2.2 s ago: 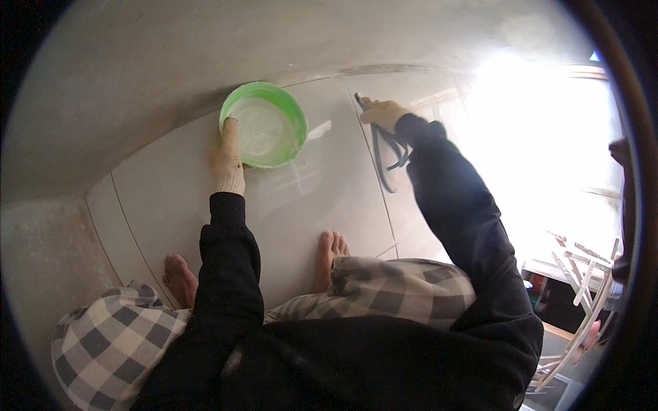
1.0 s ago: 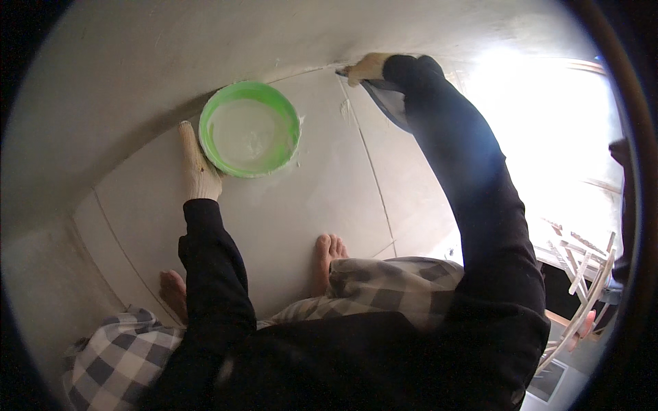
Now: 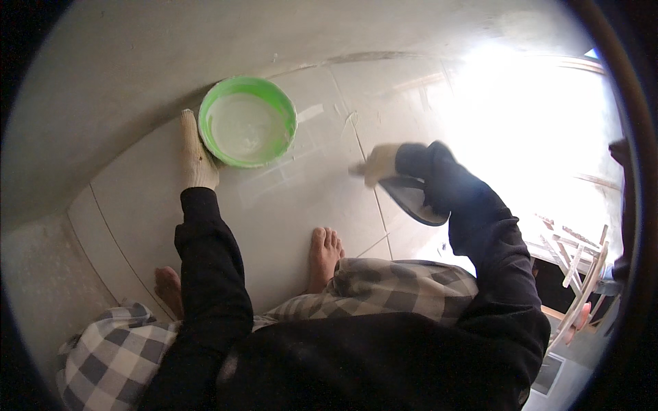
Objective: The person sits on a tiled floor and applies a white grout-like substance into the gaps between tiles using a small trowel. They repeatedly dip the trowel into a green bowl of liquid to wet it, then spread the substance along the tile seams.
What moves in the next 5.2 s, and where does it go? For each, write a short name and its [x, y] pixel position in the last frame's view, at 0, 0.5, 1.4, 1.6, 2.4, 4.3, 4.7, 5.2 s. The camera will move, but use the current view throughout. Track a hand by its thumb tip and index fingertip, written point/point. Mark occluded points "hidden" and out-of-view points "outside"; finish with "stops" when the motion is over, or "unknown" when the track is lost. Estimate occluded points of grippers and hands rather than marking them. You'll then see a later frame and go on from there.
green plastic bowl: [248, 121] [248, 121] [255, 120] [240, 134] [226, 198] [215, 189] [236, 142] [261, 105]
blue rubber flip-flop: [403, 192] [394, 183] [403, 162] [409, 155] [399, 150] [376, 191] [378, 175] [374, 154]
left hand: [181, 115]/[203, 113] [181, 116]/[202, 114] [215, 104]/[225, 107] [192, 120]/[210, 117] [199, 131]/[211, 129] [214, 83]/[224, 84] [234, 70]/[244, 73] [243, 72]/[256, 76]
right hand: [368, 178]/[353, 159] [370, 167]/[363, 157] [385, 153]/[372, 141] [400, 130]/[368, 118] [378, 140]/[341, 120] [392, 147]/[360, 109] [400, 145]/[375, 103] [393, 134]/[384, 94]

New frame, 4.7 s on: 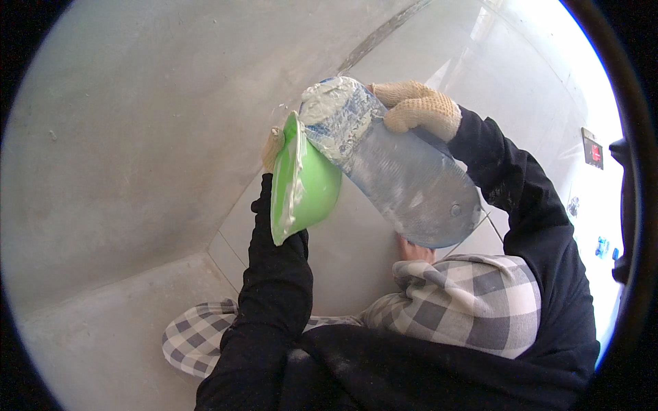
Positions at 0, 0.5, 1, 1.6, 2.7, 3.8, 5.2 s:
green plastic bowl: [303, 180] [308, 143] [309, 122] [296, 141] [320, 150] [317, 144] [320, 153]
blue rubber flip-flop: [391, 164] [385, 143] [382, 146] [430, 187] [423, 155] [457, 183] [429, 171]
left hand: [269, 131]/[285, 126] [277, 128]/[294, 123] [277, 129]/[302, 122] [261, 156]/[289, 147] [275, 150]/[301, 140] [276, 149]/[302, 140] [282, 162]/[308, 153]
right hand: [385, 122]/[350, 98] [385, 114]/[361, 81] [381, 131]/[360, 93] [437, 150]/[413, 136] [437, 144]/[399, 120] [478, 143]/[423, 162] [435, 131]/[397, 143]

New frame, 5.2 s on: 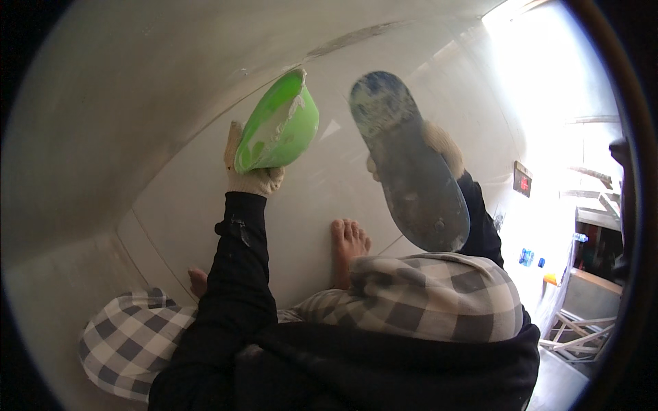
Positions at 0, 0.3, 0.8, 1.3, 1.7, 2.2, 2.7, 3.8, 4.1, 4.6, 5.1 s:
green plastic bowl: [279, 124] [286, 119] [289, 123] [289, 134] [291, 133] [292, 134] [296, 134] [236, 140] stops
blue rubber flip-flop: [408, 162] [389, 164] [406, 164] [360, 128] [365, 152] [370, 145] [355, 150] [385, 148] [383, 173] [409, 94] [388, 107]
left hand: [234, 124]/[265, 120] [236, 121]/[272, 118] [263, 116]/[265, 108] [263, 111]/[262, 113] [266, 109]/[270, 105] [270, 109]/[273, 107] [282, 115]/[277, 106] [189, 153]/[200, 151] [185, 187]/[174, 184] [214, 200]/[187, 201] [218, 203]/[189, 202]
right hand: [425, 129]/[381, 130] [387, 134]/[357, 142] [402, 162]/[386, 130] [356, 125]/[318, 117] [353, 149]/[314, 147] [339, 134]/[326, 125] [326, 155]/[317, 139] [368, 129]/[369, 117] [366, 170]/[364, 149] [384, 92]/[362, 76] [364, 105]/[345, 92]

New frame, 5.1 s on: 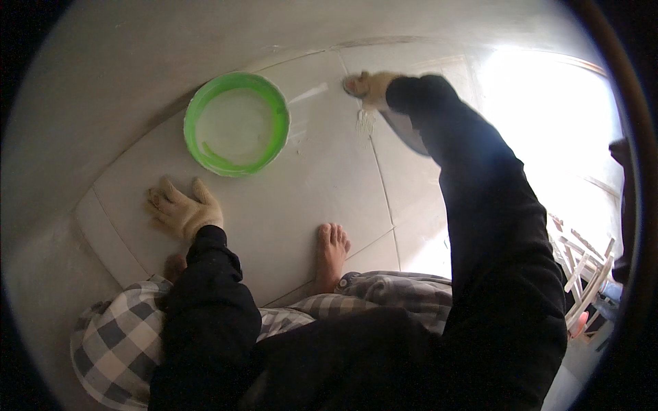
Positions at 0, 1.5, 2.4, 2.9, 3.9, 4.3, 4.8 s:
blue rubber flip-flop: [391, 116] [418, 226] [394, 180] [416, 136] [416, 179] [411, 235] [409, 198]
right hand: [369, 108]/[351, 86] [399, 216]/[383, 202] [386, 151]/[391, 130] [395, 123]/[371, 101] [397, 165]/[376, 138] [397, 224]/[384, 214] [393, 183]/[384, 175]

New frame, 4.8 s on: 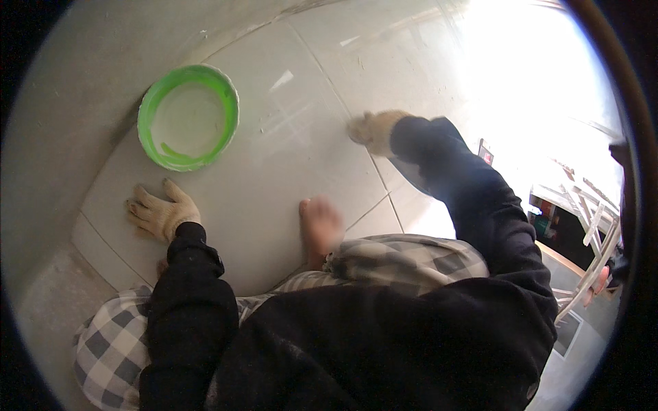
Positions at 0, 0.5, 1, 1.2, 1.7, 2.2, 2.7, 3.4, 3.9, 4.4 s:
green plastic bowl: [188, 118] [188, 118] [188, 118] [188, 118] [188, 118] [223, 101] [239, 109] [244, 114] [267, 114] [274, 107]
blue rubber flip-flop: [396, 158] [410, 161] [393, 88] [394, 111] [364, 155] [350, 152] [314, 140] [377, 146] [327, 69] [328, 90]
left hand: [165, 181]/[134, 187] [162, 180]/[132, 185] [160, 184]/[129, 191] [167, 183]/[136, 190] [171, 131]/[181, 131] [189, 100]/[203, 102] [205, 89]/[214, 92] [217, 81]/[217, 86] [264, 106]/[262, 91] [264, 77]/[249, 79]
right hand: [375, 145]/[365, 138] [405, 125]/[376, 135] [364, 71]/[360, 57] [366, 111]/[366, 98] [367, 108]/[327, 131] [334, 155]/[318, 118] [310, 148]/[270, 135] [349, 127]/[338, 100] [317, 85]/[283, 84] [304, 94]/[287, 73]

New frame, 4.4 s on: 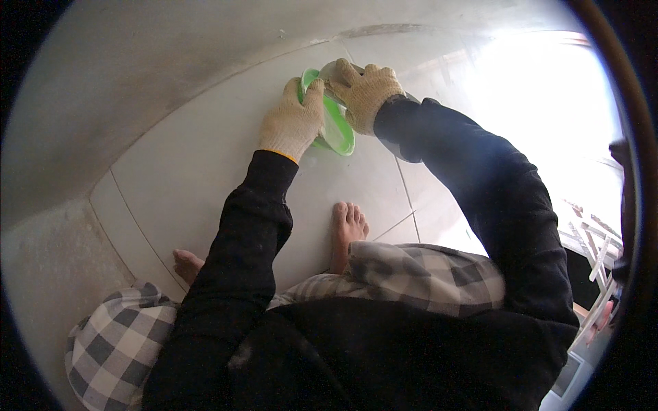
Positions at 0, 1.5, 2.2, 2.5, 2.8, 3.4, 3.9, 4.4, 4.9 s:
green plastic bowl: [328, 114] [308, 105] stops
blue rubber flip-flop: [374, 109] [397, 191] [431, 203] [401, 194] [420, 151] [433, 203] [424, 144] [431, 202] [394, 217]
left hand: [319, 84]/[299, 84] [234, 78]/[250, 79] [249, 69]/[261, 71] [248, 69]/[260, 74] [245, 69]/[256, 73] unknown
right hand: [351, 109]/[335, 86] [390, 176]/[390, 148] [406, 182]/[401, 169] [391, 171]/[397, 147] [399, 138]/[390, 123] [410, 179]/[407, 160] [401, 134]/[385, 115] [415, 191]/[409, 176] [390, 197]/[399, 178]

